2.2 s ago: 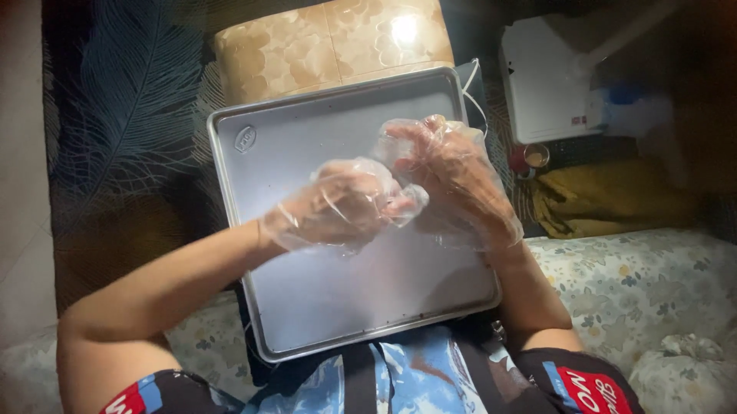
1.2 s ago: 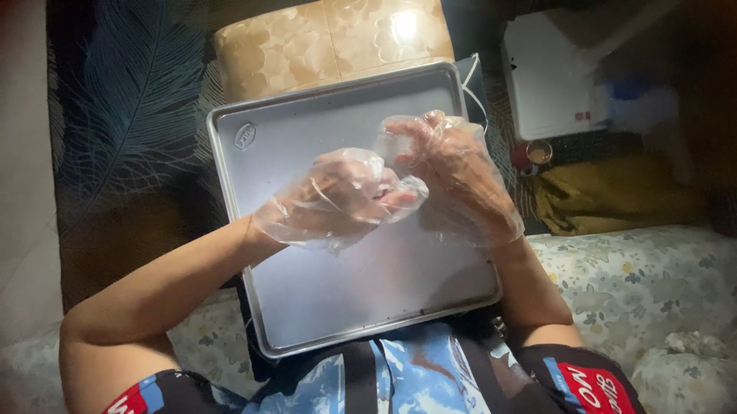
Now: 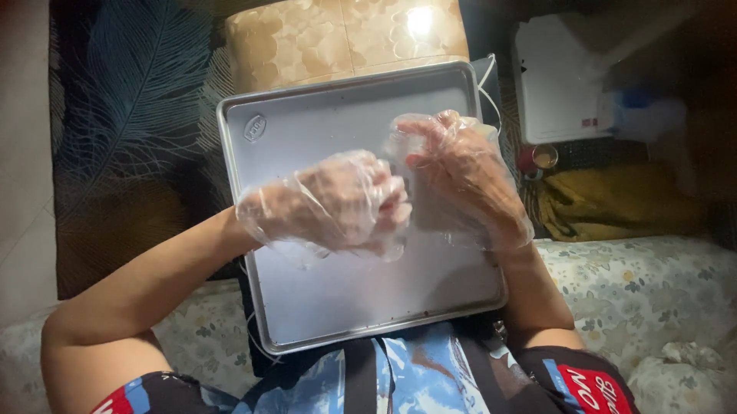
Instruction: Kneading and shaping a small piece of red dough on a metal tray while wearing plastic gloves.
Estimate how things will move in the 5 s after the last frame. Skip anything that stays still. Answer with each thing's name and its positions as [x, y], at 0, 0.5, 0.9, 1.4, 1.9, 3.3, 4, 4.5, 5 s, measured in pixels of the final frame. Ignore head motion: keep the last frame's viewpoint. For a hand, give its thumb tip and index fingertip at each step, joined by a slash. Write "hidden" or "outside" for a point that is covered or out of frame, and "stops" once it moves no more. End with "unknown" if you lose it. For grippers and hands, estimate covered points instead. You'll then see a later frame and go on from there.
left hand: [396, 247]/[379, 213] [414, 189]/[390, 190] [342, 221]/[381, 184] [394, 159]/[411, 172] [415, 231]/[394, 220] [402, 219]/[359, 210] [428, 200]/[381, 185] [393, 202]/[373, 189] [412, 184]/[390, 175]
right hand: [406, 146]/[403, 143] [413, 147]/[396, 130] [413, 159]/[404, 126] [418, 145]/[405, 126] [409, 152]/[403, 124] [388, 158]/[381, 122] [410, 154]/[388, 128] [405, 150]/[389, 126] [408, 152]/[391, 121]

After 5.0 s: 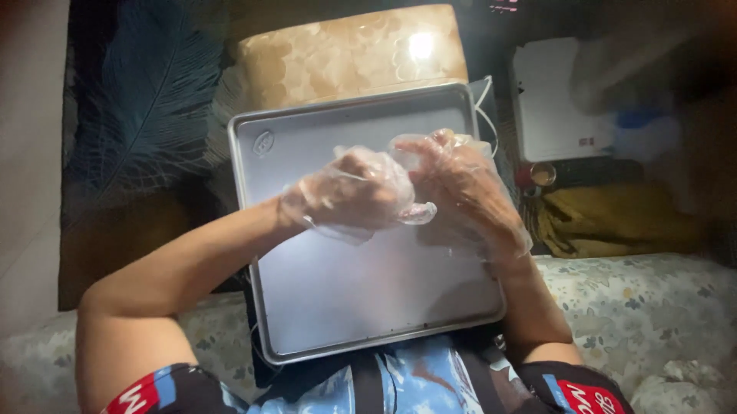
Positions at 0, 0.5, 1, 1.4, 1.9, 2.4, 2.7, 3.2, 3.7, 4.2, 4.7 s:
small piece of red dough: hidden [387, 199] [385, 196] [383, 193] [381, 188] [374, 193] [370, 196] [366, 200] [347, 202] [342, 203] [336, 203]
left hand: [413, 199]/[393, 191] [399, 233]/[387, 219] [410, 211]/[390, 217] [406, 204]/[400, 194] [383, 204]/[387, 166] [272, 180]/[293, 156] [271, 172]/[292, 147] [274, 168]/[295, 146] [256, 212]/[291, 149] stops
right hand: [410, 168]/[395, 139] [413, 166]/[396, 140] [416, 168]/[400, 139] [410, 171]/[395, 143] [426, 160]/[418, 132] [338, 227]/[342, 181] [340, 199]/[345, 202] [351, 228]/[353, 213] [322, 219]/[338, 203] [332, 256]/[346, 220] [357, 189]/[341, 229]

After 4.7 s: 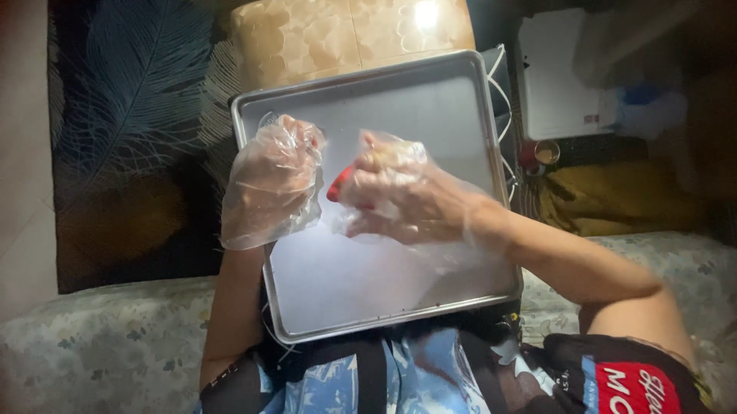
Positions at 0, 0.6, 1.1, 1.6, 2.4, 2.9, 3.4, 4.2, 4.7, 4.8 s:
small piece of red dough: [342, 186] [350, 190] [357, 194] [336, 217] [360, 217] [380, 216] hidden hidden hidden hidden
left hand: [257, 198]/[294, 134] [259, 194]/[297, 133] [256, 195]/[294, 132] [260, 197]/[299, 134] [260, 189]/[296, 129] [257, 194]/[294, 132] [258, 191]/[293, 131] [260, 187]/[292, 130] [282, 159]/[294, 145] [283, 158]/[295, 144]
right hand: [363, 171]/[348, 213] [328, 222]/[344, 207] [350, 255]/[351, 213] [318, 229]/[331, 212] [348, 217]/[364, 199] [389, 225]/[387, 236] [341, 234]/[362, 214] [344, 243]/[357, 225] [395, 229]/[362, 208] [379, 245]/[363, 213]

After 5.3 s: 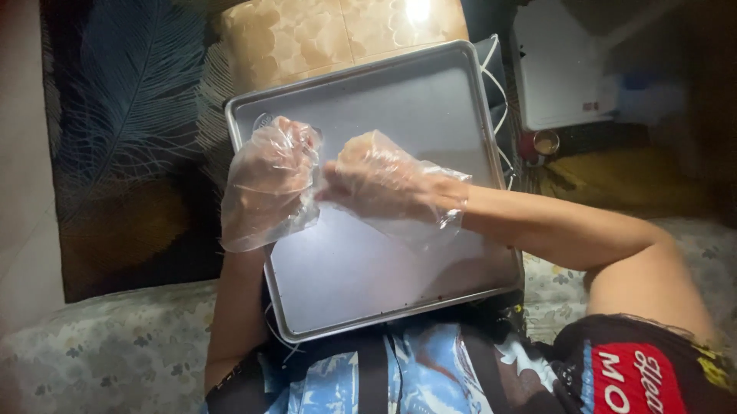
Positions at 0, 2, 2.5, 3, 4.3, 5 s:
small piece of red dough: hidden [359, 208] [362, 201] [365, 194] [364, 190] [373, 184]
left hand: [277, 163]/[292, 142] [254, 174]/[276, 129] [205, 169]/[210, 111] [210, 183]/[180, 133] [344, 195]/[341, 195] [406, 186]/[381, 174]
right hand: [325, 195]/[338, 188] [332, 236]/[347, 220] [344, 225]/[348, 191] [353, 232]/[360, 192] [419, 176]/[414, 165] [401, 175]/[395, 148]

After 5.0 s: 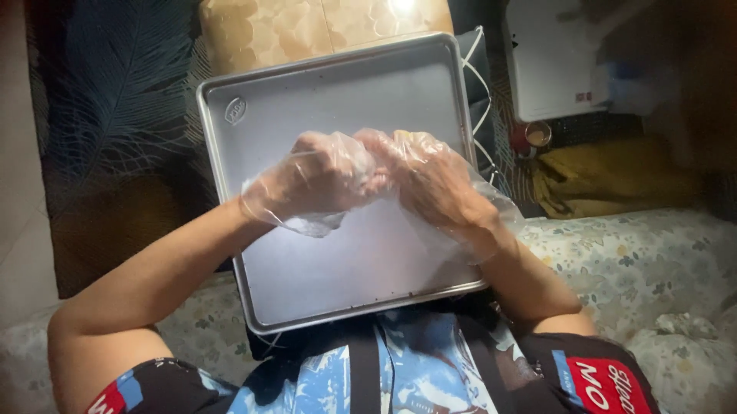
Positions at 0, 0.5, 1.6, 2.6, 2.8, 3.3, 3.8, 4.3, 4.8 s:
small piece of red dough: [346, 181] [353, 177] hidden hidden [372, 181] [369, 173] [365, 164] [357, 141] [362, 172]
left hand: [382, 182]/[357, 170] [375, 215]/[362, 197] [417, 155]/[382, 153] [404, 169]/[384, 165] [389, 182]/[378, 160] [381, 181]/[373, 179] [373, 177]/[355, 188] [376, 171]/[358, 178] [372, 215]/[355, 218]
right hand: [377, 170]/[371, 143] [379, 165]/[361, 139] [394, 149]/[377, 129] [400, 150]/[389, 143] [413, 141]/[396, 126] [415, 130]/[399, 123] [413, 142]/[398, 129] stops

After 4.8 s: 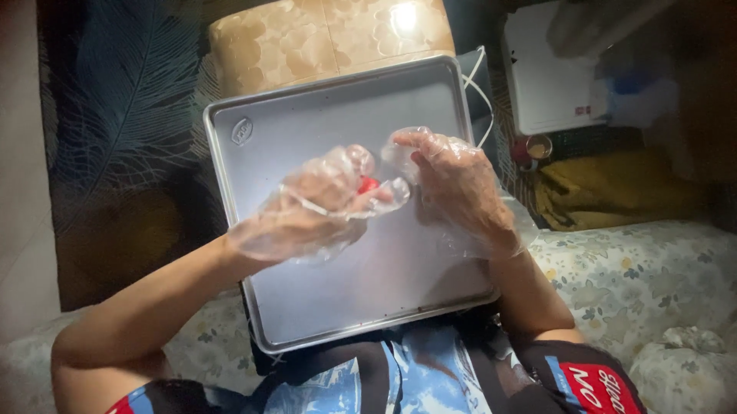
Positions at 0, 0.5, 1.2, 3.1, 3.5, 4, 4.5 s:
small piece of red dough: [366, 185] [360, 178] [350, 167] [373, 151] [371, 159] [369, 167] [367, 174]
left hand: [376, 227]/[360, 230] [390, 190]/[369, 198] [381, 175]/[365, 183] [366, 182]/[369, 180] [409, 186]/[368, 196] [376, 211]/[371, 193] [375, 237]/[364, 220]

